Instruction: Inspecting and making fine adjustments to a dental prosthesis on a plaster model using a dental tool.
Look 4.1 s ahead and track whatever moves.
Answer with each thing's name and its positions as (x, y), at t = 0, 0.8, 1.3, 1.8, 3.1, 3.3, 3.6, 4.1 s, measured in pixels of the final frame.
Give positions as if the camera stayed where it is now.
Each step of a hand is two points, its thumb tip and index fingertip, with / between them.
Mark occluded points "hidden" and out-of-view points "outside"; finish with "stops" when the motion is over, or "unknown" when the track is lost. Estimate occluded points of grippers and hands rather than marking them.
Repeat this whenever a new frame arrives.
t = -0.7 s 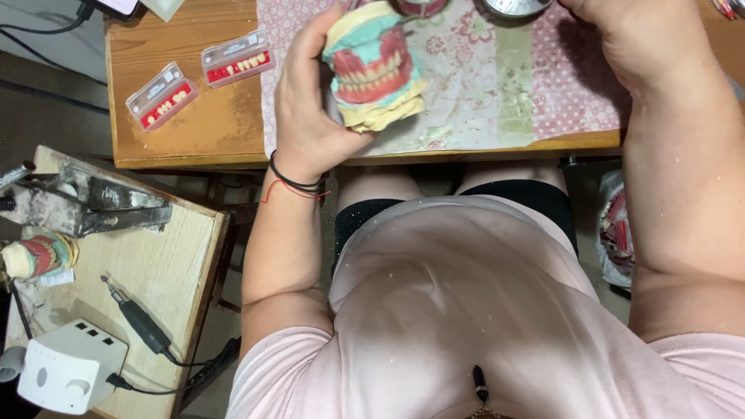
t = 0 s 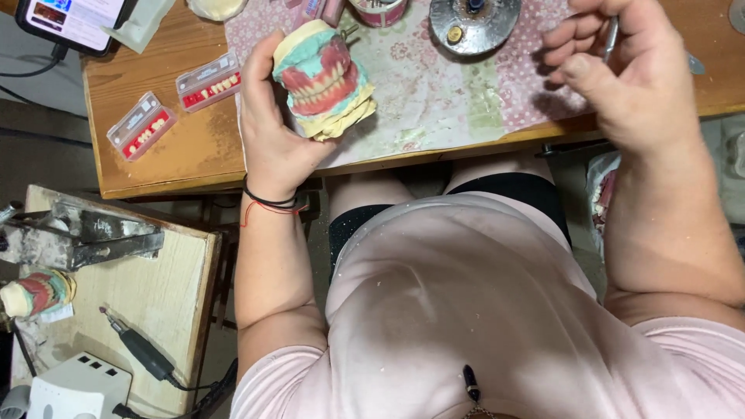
plaster dental model with wax dentures: (322, 81) (305, 88) (223, 92) (226, 89) (286, 86) (294, 90) (308, 99) (317, 100)
metal wax carving tool: (611, 37) (582, 32) (565, 38) (565, 38) (565, 38) (565, 38) (565, 38) hidden
left hand: (357, 115)/(277, 39) (352, 121)/(253, 54) (288, 96)/(153, 93) (290, 84)/(154, 76) (337, 106)/(233, 55) (333, 111)/(246, 67) (344, 130)/(271, 77) (337, 123)/(278, 67)
right hand: (565, 61)/(574, 12) (597, 34)/(580, 23) (415, 169)/(406, 152) (302, 149)/(306, 69) unknown

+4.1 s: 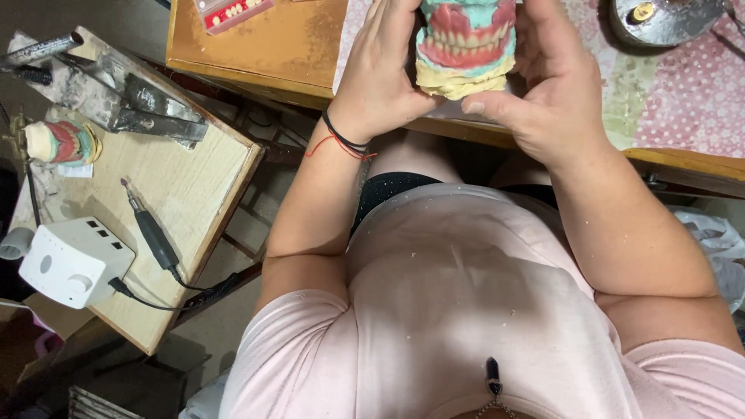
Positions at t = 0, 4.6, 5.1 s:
plaster dental model with wax dentures: (466, 42) (461, 34) (449, 29)
right hand: (464, 107)/outside (476, 82)/outside (459, 65)/outside

